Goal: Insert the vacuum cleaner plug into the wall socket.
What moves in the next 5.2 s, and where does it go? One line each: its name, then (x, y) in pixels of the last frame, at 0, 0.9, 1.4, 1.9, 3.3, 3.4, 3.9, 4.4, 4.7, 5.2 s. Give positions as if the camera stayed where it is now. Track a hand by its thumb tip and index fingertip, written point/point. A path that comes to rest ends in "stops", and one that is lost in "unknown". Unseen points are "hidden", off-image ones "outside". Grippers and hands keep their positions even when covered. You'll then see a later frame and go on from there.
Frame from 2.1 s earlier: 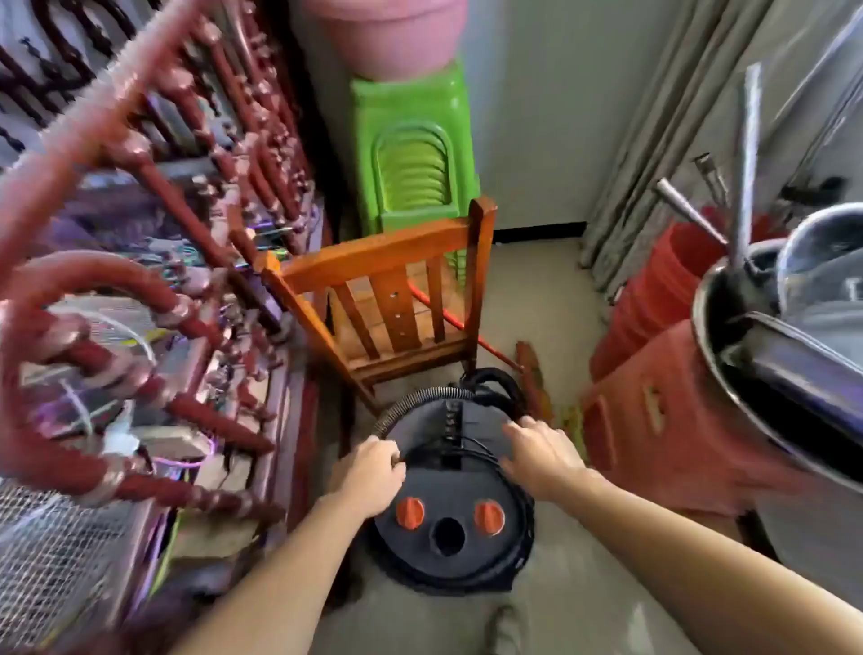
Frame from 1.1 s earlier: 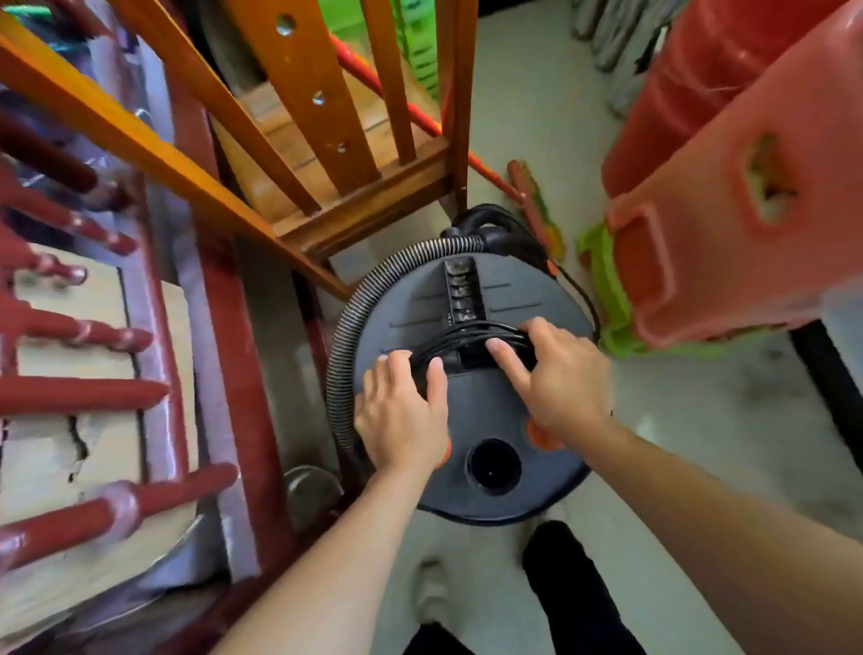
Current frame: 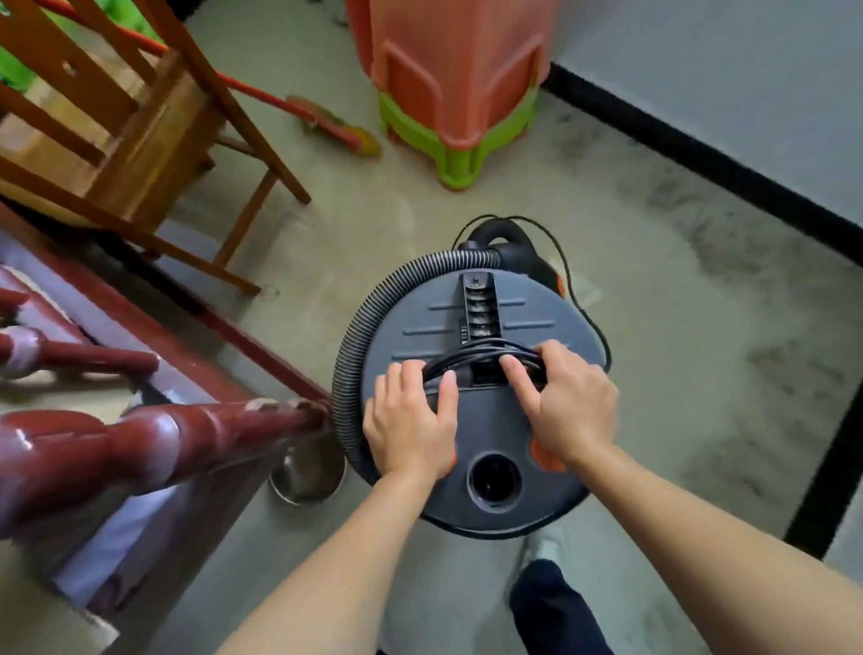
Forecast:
grey canister vacuum cleaner: (480, 398) outside outside outside outside stops
black power cord with plug: (479, 352) outside outside outside outside outside hidden hidden hidden hidden
ribbed vacuum hose with black and orange handle: (411, 273) outside outside outside hidden hidden hidden hidden hidden hidden
left hand: (446, 374)/(425, 379) outside outside outside outside outside unknown
right hand: (509, 358)/(536, 372) outside outside outside outside outside outside unknown

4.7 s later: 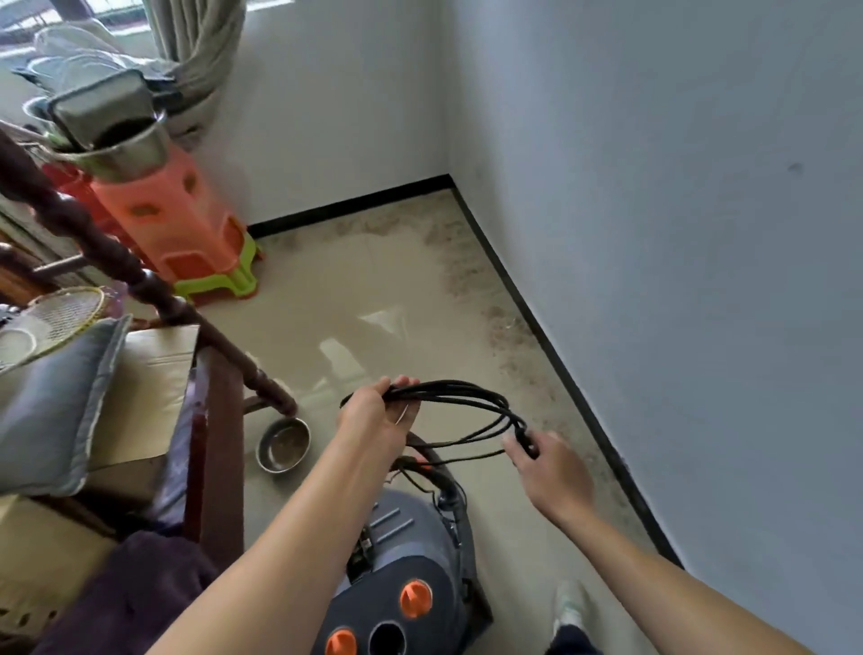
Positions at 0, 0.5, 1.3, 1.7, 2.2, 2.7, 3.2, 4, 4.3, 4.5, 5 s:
black power cord with plug: (452, 402) (364, 375) (323, 245) (354, 217) (372, 215) (394, 252) (425, 282) (443, 288) (444, 285) (442, 291) (417, 310)
left hand: (396, 383)/(402, 380) (326, 370)/(324, 364) (304, 189)/(299, 210) (327, 123)/(327, 138) (333, 105)/(327, 113) (352, 125)/(352, 131) (390, 165)/(390, 166) (407, 177)/(406, 176) (409, 178)/(409, 176) (402, 182)/(400, 179) (366, 200)/(365, 200)
right hand: (506, 437)/(519, 461) (465, 282)/(470, 295) (411, 86)/(422, 86) (440, 83)/(443, 80) (438, 71)/(428, 65) (439, 124)/(434, 120) (461, 169)/(458, 169) (473, 176)/(468, 172) (474, 175)/(469, 170) (474, 174)/(469, 170) (401, 184)/(400, 183)

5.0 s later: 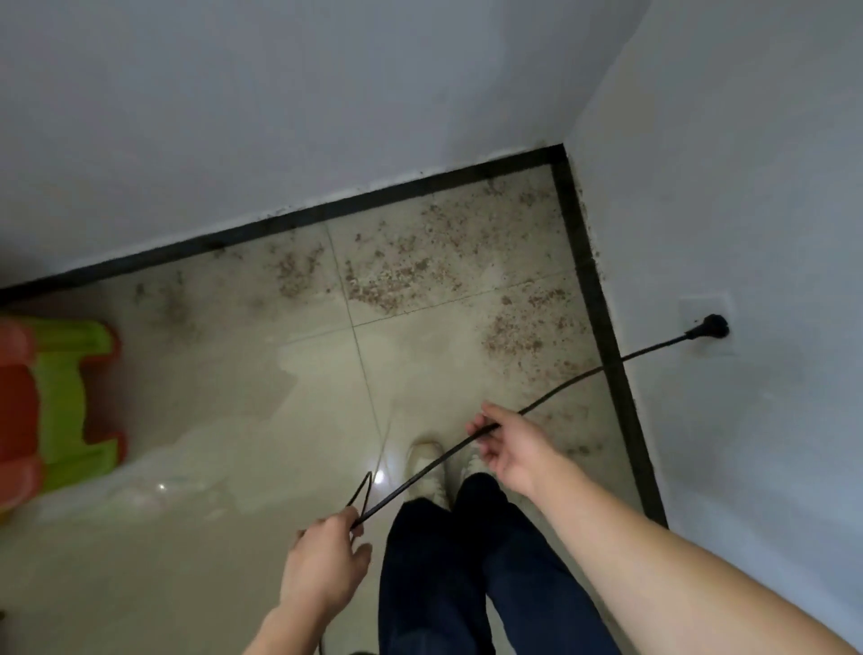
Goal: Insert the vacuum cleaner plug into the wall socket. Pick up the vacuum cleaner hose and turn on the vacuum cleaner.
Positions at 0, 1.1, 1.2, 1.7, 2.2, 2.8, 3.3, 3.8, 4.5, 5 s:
black power cord with plug: (452, 450) (334, 607) stops
left hand: (368, 537)/(365, 527) outside outside outside outside outside outside outside outside outside
right hand: (478, 410)/(479, 416) outside outside outside outside outside outside outside outside outside

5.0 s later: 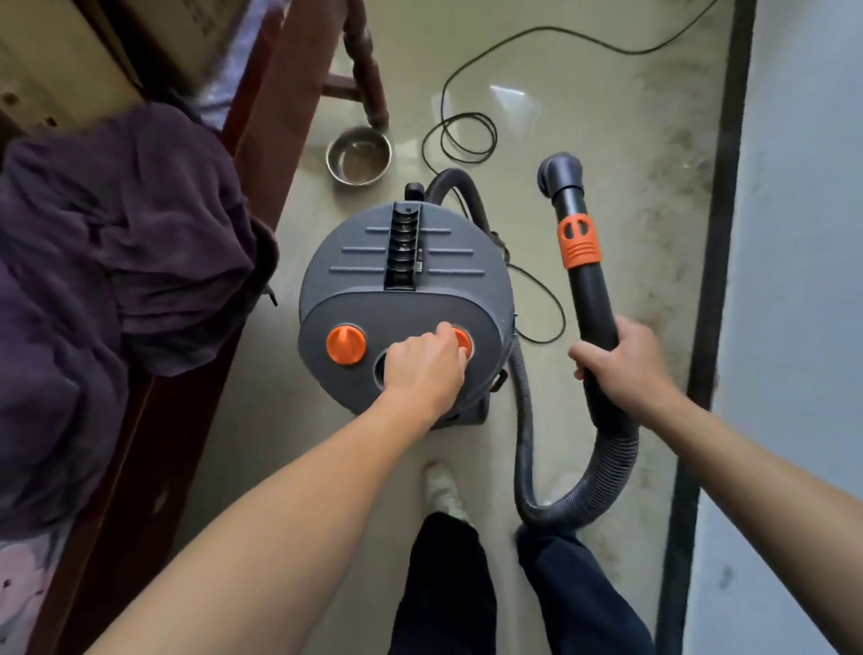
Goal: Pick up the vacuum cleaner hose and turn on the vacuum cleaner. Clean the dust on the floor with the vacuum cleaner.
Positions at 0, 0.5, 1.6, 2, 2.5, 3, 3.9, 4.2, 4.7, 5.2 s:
ribbed vacuum hose with black and orange handle: (614, 452) (610, 456) (682, 396) outside outside outside outside outside outside outside
left hand: (457, 345)/(441, 343) (410, 320)/(384, 336) (402, 333)/(386, 329) (651, 248)/(621, 240) outside outside outside outside outside outside
right hand: (575, 353)/(587, 351) (552, 366)/(565, 363) (636, 262)/(658, 264) outside outside outside outside outside outside outside

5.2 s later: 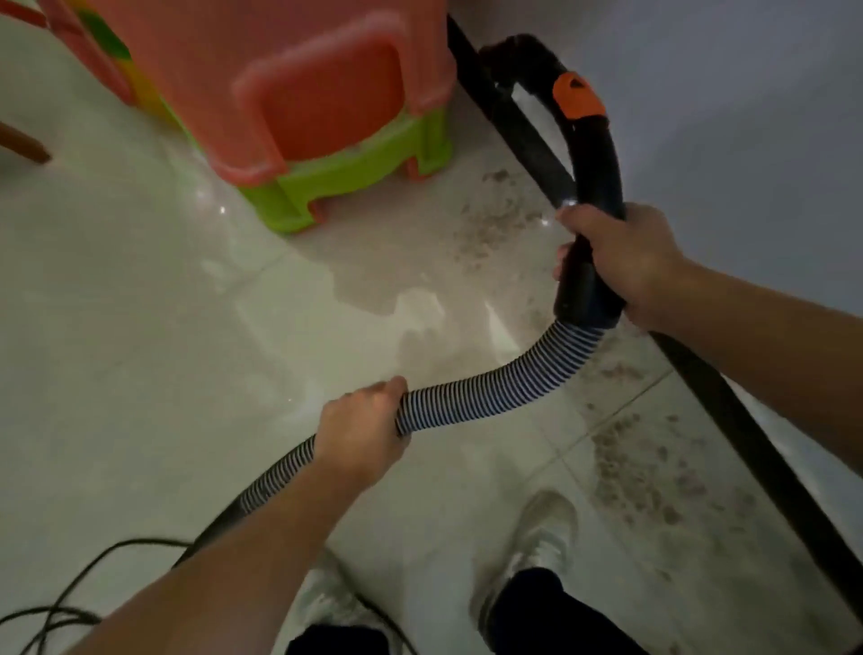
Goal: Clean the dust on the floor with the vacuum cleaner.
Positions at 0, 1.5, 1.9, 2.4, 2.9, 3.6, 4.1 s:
ribbed vacuum hose with black and orange handle: (519, 382) (508, 377) (464, 364) (474, 390) (485, 394) (479, 381) (504, 429)
left hand: (407, 420)/(400, 398) (366, 322)/(373, 306) (306, 322)/(312, 307) (318, 338)/(326, 322) (330, 340)/(338, 321) (322, 350)/(332, 329) (368, 358)/(382, 341)
right hand: (557, 212)/(564, 222) (559, 264)/(575, 260) (512, 259)/(523, 250) (509, 289)/(516, 278) (531, 294)/(539, 283) (530, 281)/(544, 265) (552, 331)/(563, 320)

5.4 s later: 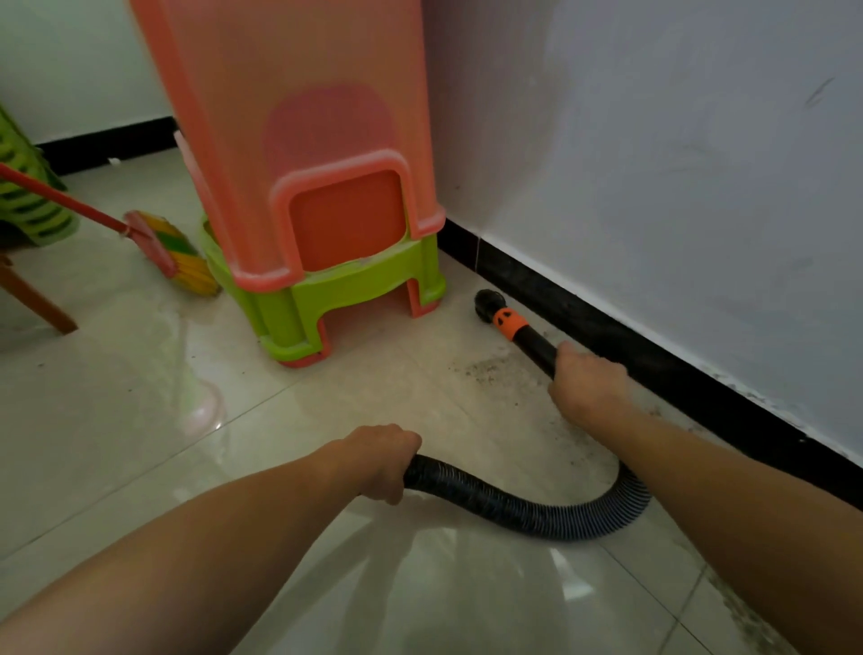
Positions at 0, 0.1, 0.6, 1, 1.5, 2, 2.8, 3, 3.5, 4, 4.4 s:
ribbed vacuum hose with black and orange handle: (553, 521) (548, 511) (570, 515) (611, 567) (600, 593) (587, 613) (630, 556) (683, 616) (613, 612) (612, 633) (631, 651)
left hand: (396, 489)/(407, 460) (390, 491)/(402, 461) (391, 477)/(403, 451) (399, 477)/(415, 458) (382, 474)/(398, 458) (368, 474)/(387, 458) (433, 497)/(447, 469) (463, 520)/(483, 490) (383, 464)/(400, 449) (378, 479)/(397, 461) (391, 495)/(412, 474)
right hand: (559, 379)/(562, 360) (552, 372)/(553, 352) (577, 375)/(590, 356) (655, 430)/(669, 424) (631, 446)/(639, 437) (607, 457)/(612, 444) (654, 397)/(669, 382) (710, 453)/(734, 438) (678, 483)/(685, 481) (654, 480)/(667, 472) (655, 480)/(663, 468)

